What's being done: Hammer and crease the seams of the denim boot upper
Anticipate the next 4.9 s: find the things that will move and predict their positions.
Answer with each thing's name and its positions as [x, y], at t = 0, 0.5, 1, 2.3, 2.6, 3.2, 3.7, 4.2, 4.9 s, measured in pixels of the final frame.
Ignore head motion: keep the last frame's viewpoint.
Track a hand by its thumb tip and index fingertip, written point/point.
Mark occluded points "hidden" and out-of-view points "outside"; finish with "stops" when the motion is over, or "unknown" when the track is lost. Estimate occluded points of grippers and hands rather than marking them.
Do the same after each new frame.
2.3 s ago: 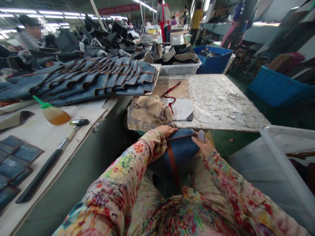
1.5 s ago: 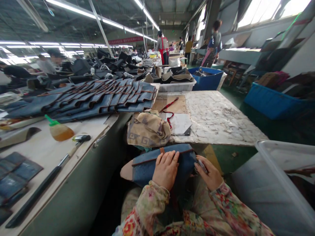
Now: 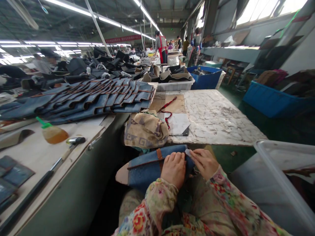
blue denim boot upper with brown trim: [160, 168] [159, 170] [160, 173] [161, 170] [160, 175] [161, 175] [163, 175] [164, 179] [163, 178]
black-handled hammer: [47, 176] [47, 176] [47, 176] [47, 176] [47, 176] [47, 176] [47, 176] [47, 176] [128, 184]
small gray creasing tool: [189, 153] [176, 158] [164, 160] [160, 160] [160, 160] [142, 167] [151, 168] [161, 169] [174, 172]
left hand: [185, 163]/[185, 154] [171, 166]/[172, 158] [154, 177]/[158, 164] [159, 172]/[161, 164] [154, 176]/[157, 165] [137, 179]/[140, 169] [128, 181]/[129, 170] [76, 180]/[77, 171] [113, 201]/[116, 210]
right hand: [194, 157]/[188, 152] [180, 163]/[174, 156] [168, 166]/[163, 160] [163, 163]/[159, 161] [165, 163]/[158, 160] [147, 171]/[140, 169] [139, 173]/[132, 172] [171, 173]/[160, 169] [181, 179]/[173, 171]

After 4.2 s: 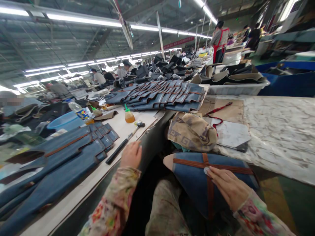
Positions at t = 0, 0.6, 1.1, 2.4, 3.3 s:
blue denim boot upper with brown trim: [209, 182] [209, 180] [208, 177] [207, 172] [207, 179]
black-handled hammer: [125, 142] [174, 169] [180, 174] [217, 175] [128, 137]
small gray creasing tool: [207, 171] [224, 181] [227, 181] [228, 182] [258, 172]
left hand: [141, 149]/[141, 144] [166, 175]/[164, 184] [174, 188]/[175, 189] [207, 181]/[203, 185] [130, 142]/[131, 139]
right hand: [218, 181]/[206, 171] [234, 193]/[222, 179] [238, 195]/[226, 180] [241, 198]/[229, 183] [253, 172]/[247, 171]

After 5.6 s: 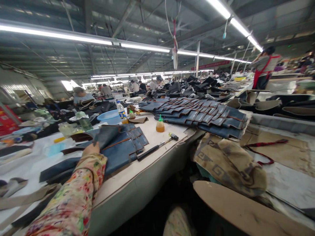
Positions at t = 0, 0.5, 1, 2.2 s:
blue denim boot upper with brown trim: hidden hidden [242, 173] [258, 142]

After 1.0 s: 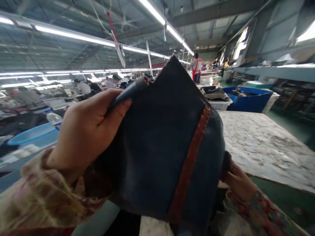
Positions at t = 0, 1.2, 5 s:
small gray creasing tool: [226, 163] [223, 92] [226, 176]
blue denim boot upper with brown trim: [165, 147] [169, 125] [192, 179]
left hand: [126, 104]/[127, 100] [120, 137]/[119, 135] [161, 158]/[161, 159]
right hand: [213, 162]/[211, 161] [209, 100]/[219, 105] [218, 174]/[218, 180]

